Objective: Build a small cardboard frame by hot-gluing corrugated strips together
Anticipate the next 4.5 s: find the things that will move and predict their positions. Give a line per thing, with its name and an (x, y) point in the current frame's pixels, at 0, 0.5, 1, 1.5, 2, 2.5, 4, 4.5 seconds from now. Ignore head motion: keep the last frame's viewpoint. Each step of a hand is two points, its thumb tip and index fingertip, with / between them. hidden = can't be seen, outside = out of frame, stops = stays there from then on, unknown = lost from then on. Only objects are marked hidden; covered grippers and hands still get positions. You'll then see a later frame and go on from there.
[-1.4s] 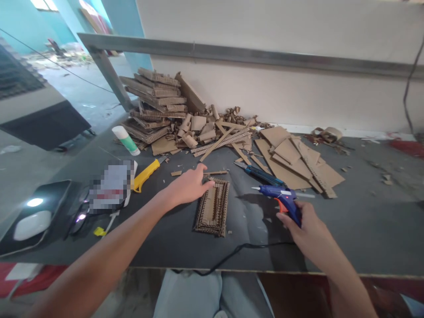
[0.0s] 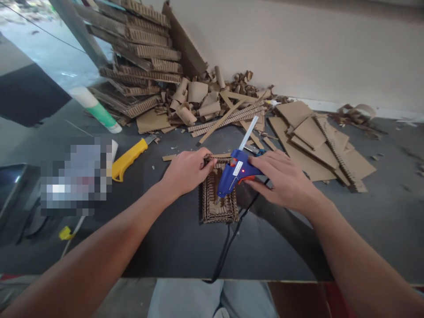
blue hot glue gun: (237, 172) (235, 173) (236, 170) (238, 166) (238, 163) (238, 161) (242, 151) (248, 148)
right hand: (248, 180)/(243, 165) (246, 180)/(240, 167) (247, 177)/(242, 165) (248, 174)/(246, 162) (249, 170)/(246, 158) (250, 168)/(248, 157) (253, 160)/(249, 146) (258, 158)/(251, 144)

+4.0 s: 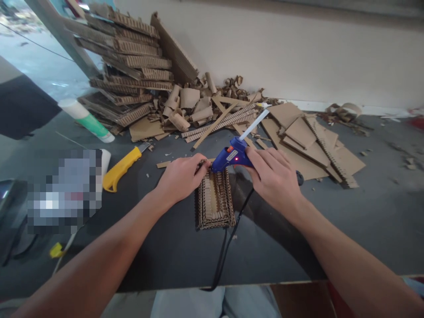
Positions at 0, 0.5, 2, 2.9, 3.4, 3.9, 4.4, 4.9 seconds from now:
small corrugated cardboard frame: (215, 201) (213, 199) (209, 176) stops
blue hot glue gun: (233, 156) (234, 156) (256, 145) (255, 149) (256, 149) (251, 154) stops
left hand: (207, 165)/(206, 165) (207, 164)/(205, 166) (206, 162)/(211, 156) stops
right hand: (246, 164)/(242, 150) (251, 162)/(243, 148) (271, 153)/(269, 140) (272, 157)/(266, 140) (271, 155)/(267, 143) (269, 156)/(261, 146) (272, 154)/(264, 146) (273, 154)/(264, 144)

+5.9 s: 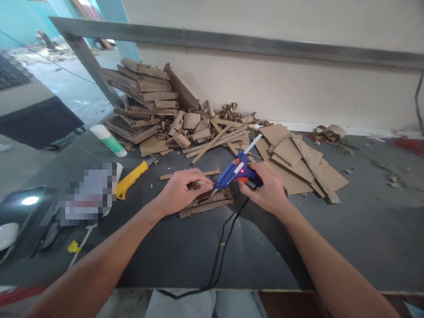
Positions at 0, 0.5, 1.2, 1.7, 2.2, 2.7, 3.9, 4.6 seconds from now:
small corrugated cardboard frame: (205, 200) (205, 200) (205, 200) (205, 199) (206, 196) (206, 196) (206, 196) (221, 177)
blue hot glue gun: (237, 171) (237, 172) (238, 171) (238, 170) (252, 165) (286, 209) (291, 222) (291, 222)
left hand: (212, 185)/(213, 188) (211, 183)/(210, 188) (212, 187)/(211, 191) (206, 178)/(205, 182) (182, 171)/(194, 165) (194, 173)/(200, 164) (203, 173)/(199, 173) (215, 163)/(211, 165)
right hand: (240, 181)/(244, 170) (240, 181)/(242, 170) (240, 181)/(242, 170) (241, 180)/(243, 168) (249, 177)/(257, 168) (277, 217)/(294, 215) (245, 174)/(239, 176) (252, 170)/(244, 173)

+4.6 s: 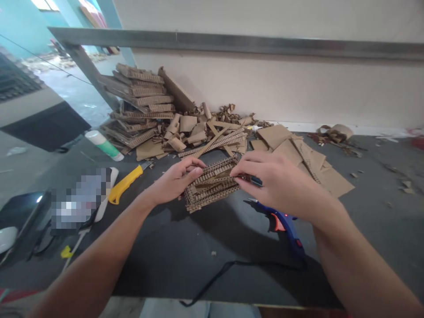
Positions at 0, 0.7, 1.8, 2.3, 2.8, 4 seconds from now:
small corrugated cardboard frame: (212, 184) (210, 192) (210, 192) (209, 187) (211, 188) (206, 200)
left hand: (205, 169)/(204, 171) (205, 173)/(207, 178) (210, 184)/(209, 177) (209, 182)/(207, 172) (209, 184)/(207, 174) (211, 196)/(213, 183)
right hand: (241, 178)/(234, 181) (226, 184)/(226, 187) (226, 184)/(229, 192) (229, 177)/(230, 182) (230, 177)/(228, 180) (220, 190)/(221, 196)

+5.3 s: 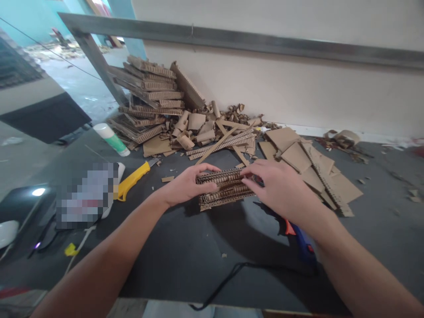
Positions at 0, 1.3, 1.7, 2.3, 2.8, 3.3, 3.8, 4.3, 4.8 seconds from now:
small corrugated cardboard frame: (224, 188) (224, 184) (221, 194) (225, 197) (225, 190) stops
left hand: (221, 185)/(222, 173) (222, 185)/(217, 171) (222, 203)/(227, 182) (229, 188)/(228, 181) (229, 186)/(225, 178) (227, 185)/(223, 177) (230, 181)/(228, 172) (227, 178)/(225, 175) (224, 179)/(221, 179)
right hand: (246, 178)/(243, 180) (249, 172)/(246, 177) (241, 176)/(240, 183) (238, 175)/(237, 181) (239, 170)/(236, 175) (238, 172)/(235, 175) (242, 169)/(238, 172) (238, 170)/(235, 176) (236, 172)/(231, 179)

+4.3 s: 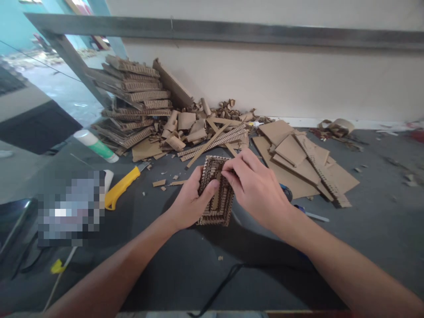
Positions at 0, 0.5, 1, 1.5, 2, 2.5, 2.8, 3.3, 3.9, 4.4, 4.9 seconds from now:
small corrugated cardboard frame: (216, 191) (214, 190) (211, 189) (210, 192) (211, 190) (211, 191) (212, 190) (210, 189) (213, 199) (205, 180) (205, 173)
left hand: (217, 179)/(216, 176) (215, 181)/(212, 180) (214, 181)/(210, 179) (209, 179)/(207, 181) (209, 178)/(208, 177) (211, 178)/(209, 178) (213, 179)/(209, 178) (209, 170)/(209, 159) (217, 177)/(219, 176) (196, 164)/(199, 164) (196, 165)/(196, 162)
right hand: (228, 170)/(225, 176) (225, 173)/(222, 180) (225, 177)/(220, 182) (221, 179)/(219, 182) (218, 176)/(218, 181) (222, 177)/(218, 182) (222, 175)/(223, 175) (222, 167)/(227, 159) (220, 174)/(221, 168) (216, 185)/(206, 179) (214, 186)/(208, 182)

